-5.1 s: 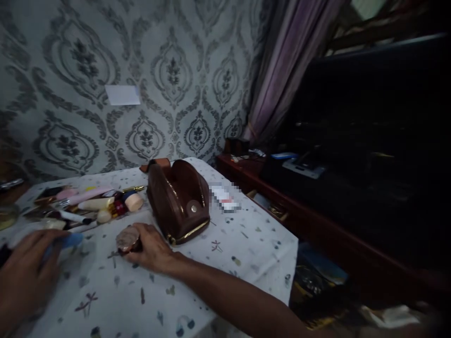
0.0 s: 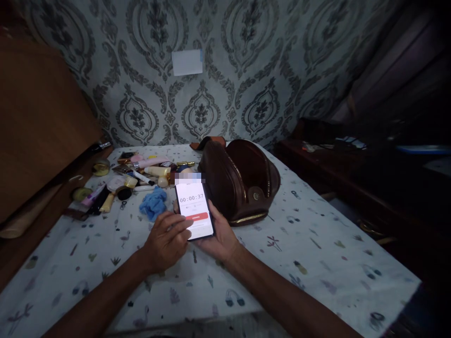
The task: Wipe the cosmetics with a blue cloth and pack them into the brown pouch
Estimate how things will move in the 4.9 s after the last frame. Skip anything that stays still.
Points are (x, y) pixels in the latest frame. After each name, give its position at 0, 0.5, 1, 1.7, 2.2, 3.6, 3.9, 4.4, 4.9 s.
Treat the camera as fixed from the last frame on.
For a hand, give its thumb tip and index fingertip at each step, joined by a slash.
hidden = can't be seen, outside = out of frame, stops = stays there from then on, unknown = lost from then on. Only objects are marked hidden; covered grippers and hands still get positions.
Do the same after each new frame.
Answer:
smartphone: (194, 208) (195, 209) (202, 223) (307, 198) (291, 186) (297, 192) (295, 191) stops
left hand: (185, 236)/(192, 237) (186, 239)/(194, 237) (167, 225)/(168, 215) (178, 217)/(181, 212) (182, 220)/(185, 215) (190, 227)/(194, 220) (189, 228)/(193, 221) (187, 223)/(192, 220) (185, 224)/(191, 221)
right hand: (204, 201)/(185, 201) (204, 200)/(184, 201) (216, 206)/(191, 213) (323, 191)/(297, 189) (312, 179)/(288, 180) (312, 184)/(307, 182) (290, 208)/(307, 184) (288, 203)/(301, 183) (288, 200)/(301, 185)

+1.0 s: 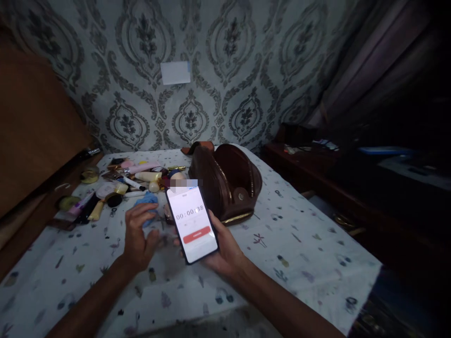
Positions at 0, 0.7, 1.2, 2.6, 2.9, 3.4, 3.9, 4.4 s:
smartphone: (192, 223) (288, 196) (275, 185) (281, 190) (278, 190) stops
left hand: (156, 228)/(157, 217) (168, 219)/(172, 215) (173, 222)/(176, 217) (180, 228)/(184, 221) (179, 229)/(183, 222) (177, 225)/(182, 221) stops
right hand: (204, 207)/(180, 214) (300, 189)/(278, 188) (291, 178)/(271, 180) (291, 183)/(287, 181) (273, 205)/(287, 183) (272, 201)/(282, 182) stops

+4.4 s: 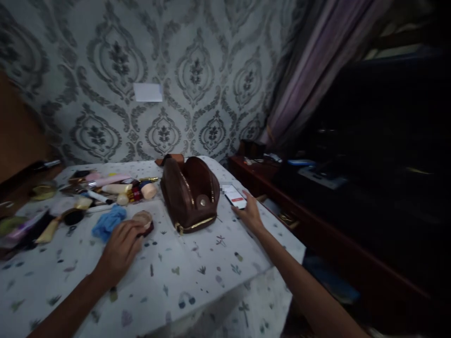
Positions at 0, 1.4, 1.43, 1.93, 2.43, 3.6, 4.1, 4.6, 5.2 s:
blue cloth: (109, 223) (109, 223) (109, 223) (109, 223) (115, 226) (126, 224) (138, 229) (145, 238) (131, 219)
left hand: (141, 237)/(147, 232) (136, 234)/(140, 229) (134, 232)/(138, 227) (89, 211)/(95, 210) (116, 223)/(116, 219) (128, 218)/(131, 209) (136, 220)/(135, 212) (141, 228)/(146, 221) (124, 211)/(132, 206)
right hand: (234, 206)/(241, 190) (237, 207)/(244, 190) (237, 207)/(244, 190) (227, 212)/(225, 209) (133, 234)/(140, 216) (130, 236)/(137, 213) (135, 224)/(150, 198) (145, 224)/(142, 202) (134, 224)/(139, 208)

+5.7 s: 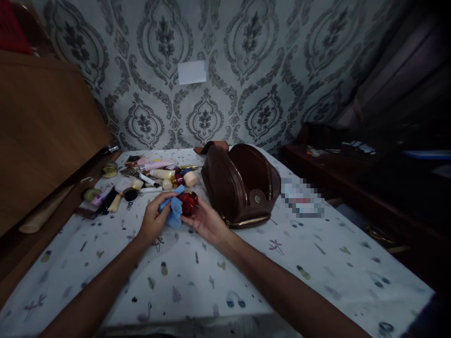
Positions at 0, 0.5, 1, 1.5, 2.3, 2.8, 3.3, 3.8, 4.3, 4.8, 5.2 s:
blue cloth: (173, 207) (172, 208) (184, 215) (190, 214) (199, 216) (196, 222) (187, 226) (169, 214) (173, 216) (177, 217) (175, 221)
red jar with rose-gold lid: (187, 204) (186, 206) (191, 208) (196, 213) (196, 198) (201, 200) (188, 212) (187, 209) (182, 210) (189, 206) (186, 207)
left hand: (171, 203)/(178, 195) (171, 204)/(177, 198) (178, 210)/(187, 205) (183, 218)/(196, 212) (189, 224)/(199, 219) (184, 223)/(195, 219) (177, 217)/(185, 214) (170, 205)/(170, 197) unknown
right hand: (194, 194)/(187, 196) (191, 199)/(186, 202) (190, 199)/(185, 197) (191, 198)/(191, 202) (200, 190)/(196, 202) (201, 190)/(199, 204) (192, 195)/(186, 206) (190, 213)/(183, 195) (181, 224)/(184, 192) (185, 215)/(191, 203) (181, 218)/(186, 199)

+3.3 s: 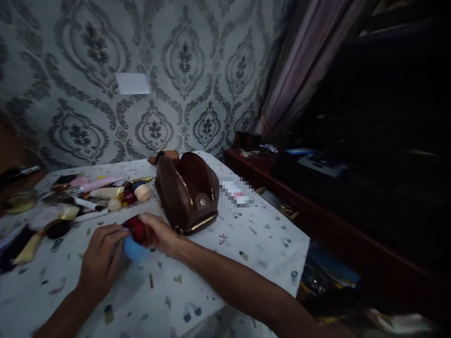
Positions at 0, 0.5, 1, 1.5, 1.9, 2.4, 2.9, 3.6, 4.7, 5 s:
blue cloth: (134, 248) (112, 240) (119, 240) (125, 240) (123, 245) (119, 242) (117, 239) (132, 198) (130, 180) (129, 177)
red jar with rose-gold lid: (138, 230) (133, 228) (128, 231) (135, 224) (133, 226) (135, 225) (136, 226) (133, 232) stops
left hand: (121, 240)/(131, 234) (112, 228)/(115, 218) unknown
right hand: (140, 211)/(136, 224) (133, 233)/(130, 213) (124, 248)/(132, 209) (128, 236)/(139, 220) (125, 240)/(134, 216) (130, 241)/(135, 211) (132, 239)/(135, 217) (134, 244)/(129, 221) stops

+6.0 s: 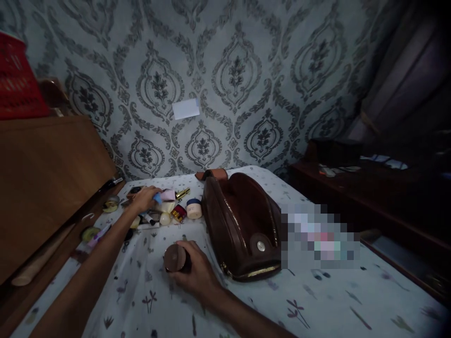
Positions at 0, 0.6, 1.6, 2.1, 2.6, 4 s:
blue cloth: (182, 195) (184, 200) (174, 236) (172, 235) (163, 236) hidden
red jar with rose-gold lid: (176, 258) (177, 261) (174, 262) (182, 254) (181, 256) (229, 211)
right hand: (175, 274)/(173, 246) (173, 276)/(172, 249) (164, 283)/(172, 247) (170, 274)/(180, 242) (174, 274)/(180, 239) (231, 222)/(238, 203)

